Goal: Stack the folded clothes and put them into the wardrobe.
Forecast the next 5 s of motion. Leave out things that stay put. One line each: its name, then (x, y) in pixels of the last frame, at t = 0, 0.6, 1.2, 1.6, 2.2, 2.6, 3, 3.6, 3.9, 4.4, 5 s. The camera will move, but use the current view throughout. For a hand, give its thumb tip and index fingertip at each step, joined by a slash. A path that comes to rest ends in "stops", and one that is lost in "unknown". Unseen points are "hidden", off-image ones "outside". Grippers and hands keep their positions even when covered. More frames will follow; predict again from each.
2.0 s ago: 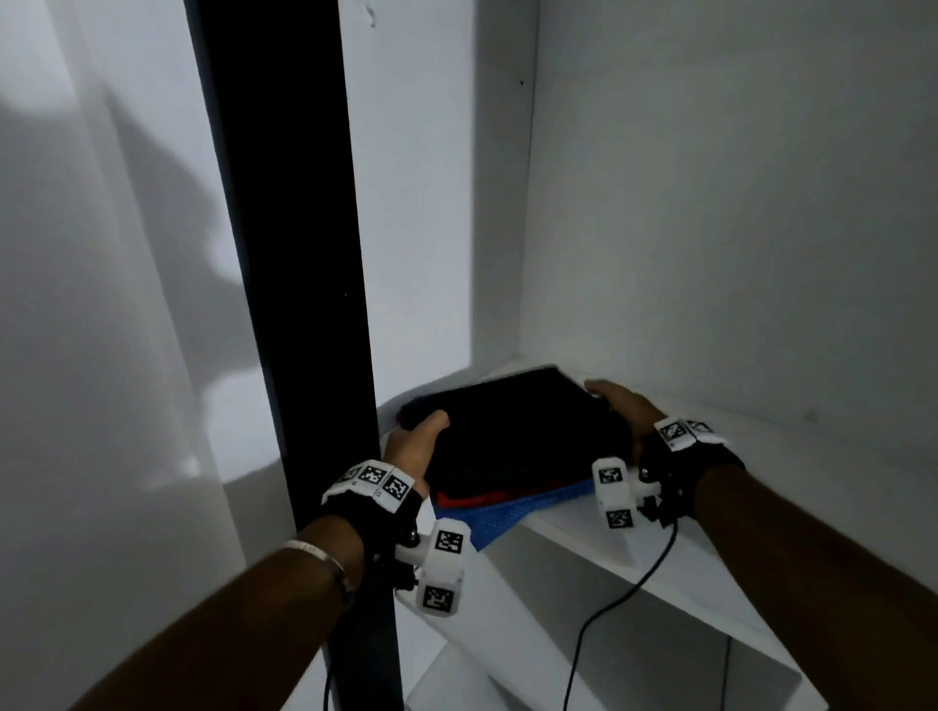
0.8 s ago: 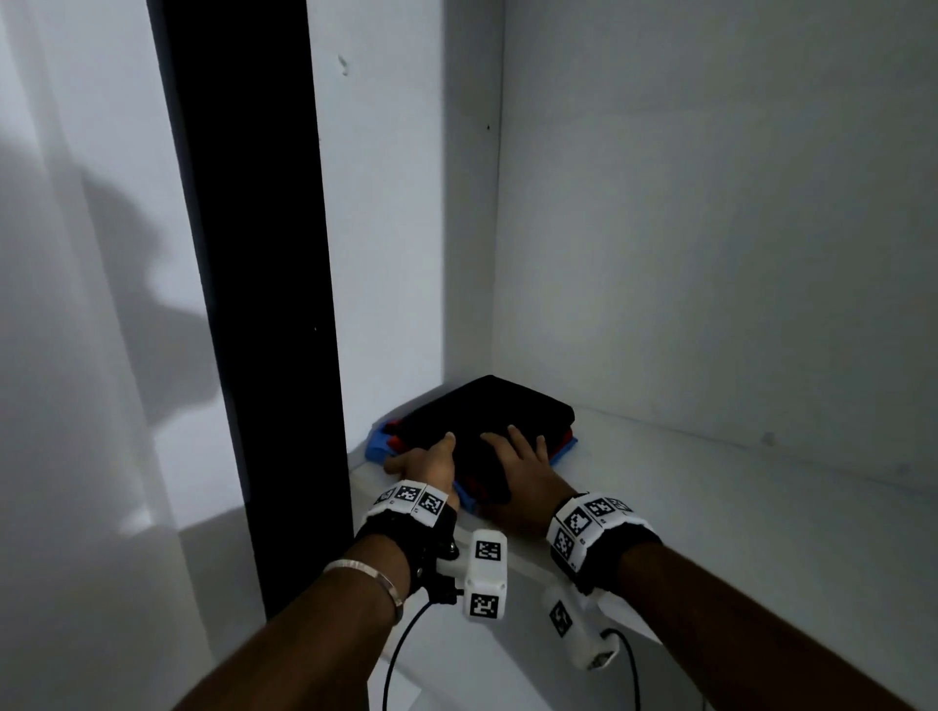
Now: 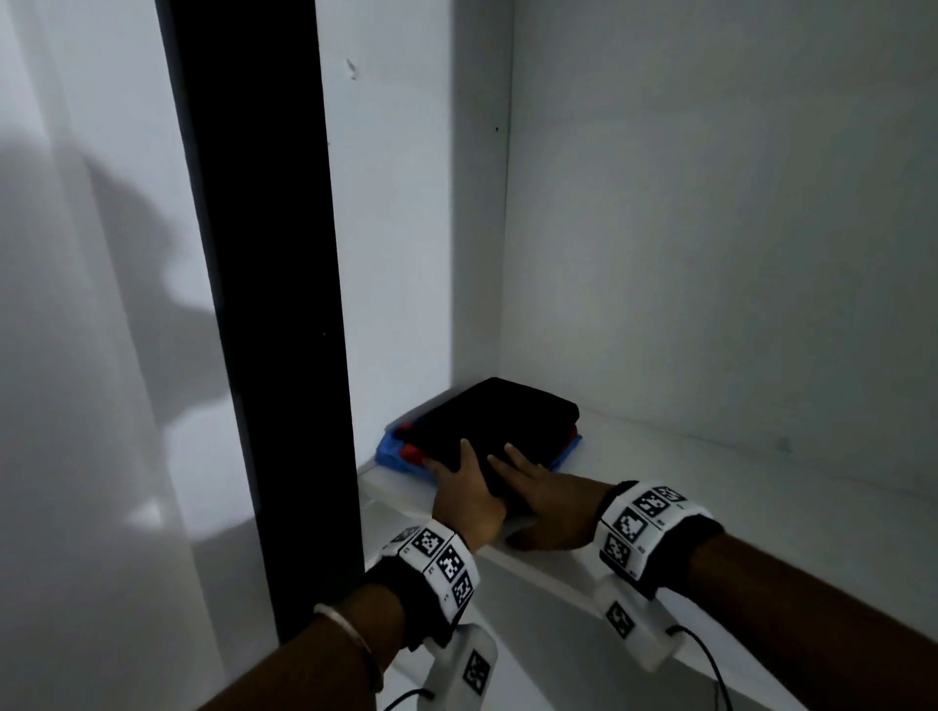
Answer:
stack of folded black, red and blue clothes: (487, 432) (503, 411) (505, 417) (505, 417) hidden hidden hidden hidden hidden hidden hidden
left hand: (490, 492)/(459, 434) (522, 473)/(487, 422) (545, 501)/(487, 446) (359, 617)/(345, 561) unknown
right hand: (507, 542)/(495, 450) (521, 507)/(507, 428) (513, 507)/(510, 429) (388, 583)/(387, 526) unknown

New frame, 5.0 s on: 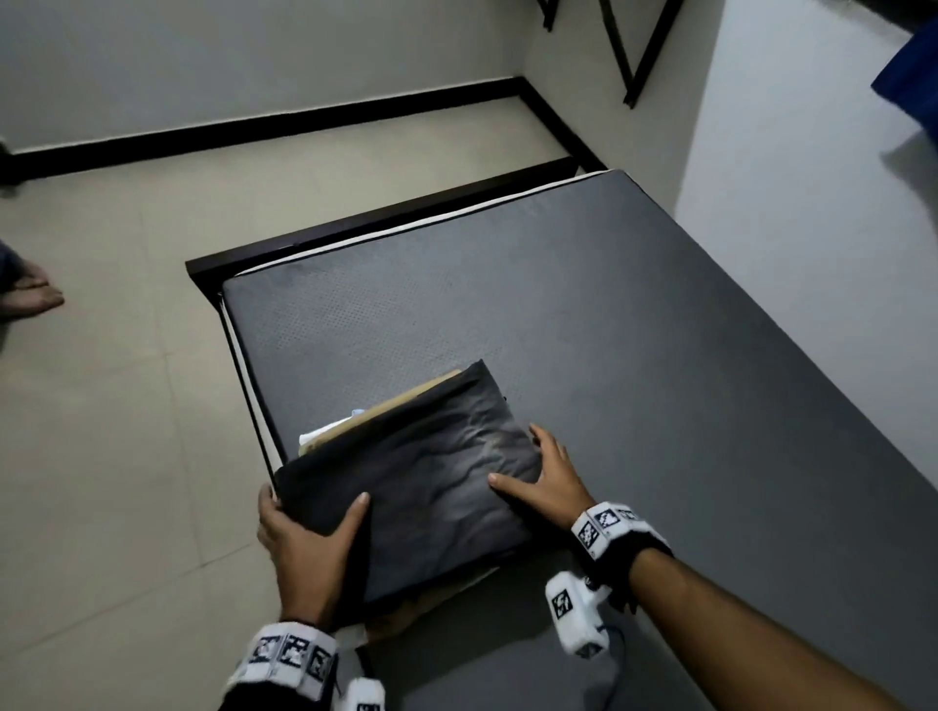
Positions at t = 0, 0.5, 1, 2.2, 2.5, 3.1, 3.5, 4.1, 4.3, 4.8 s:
stack of folded dark grey, tan and white clothes: (410, 488) (410, 490) (412, 496) (489, 519) (614, 543) outside hidden hidden hidden hidden
left hand: (363, 499)/(287, 485) (347, 496)/(337, 505) (349, 502)/(348, 505) (418, 485)/(442, 499) (560, 475)/(575, 504) outside unknown
right hand: (488, 478)/(522, 434) (487, 481)/(486, 471) (488, 485)/(487, 483) (606, 497)/(585, 512) (783, 559)/(716, 566) unknown

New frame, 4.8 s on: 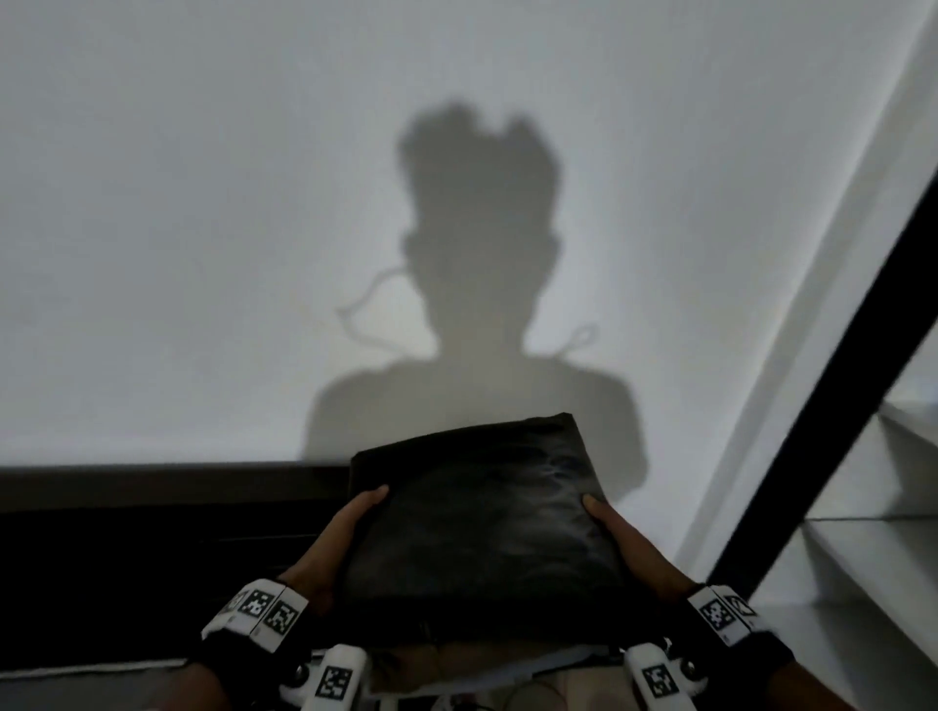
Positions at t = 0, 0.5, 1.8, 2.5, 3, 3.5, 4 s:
stack of folded dark grey, tan and white clothes: (481, 537) (756, 488) outside outside outside outside outside
left hand: (398, 490)/(425, 515) (672, 421)/(689, 443) outside outside outside outside outside
right hand: (586, 497)/(564, 507) (918, 455)/(887, 468) outside outside outside outside outside

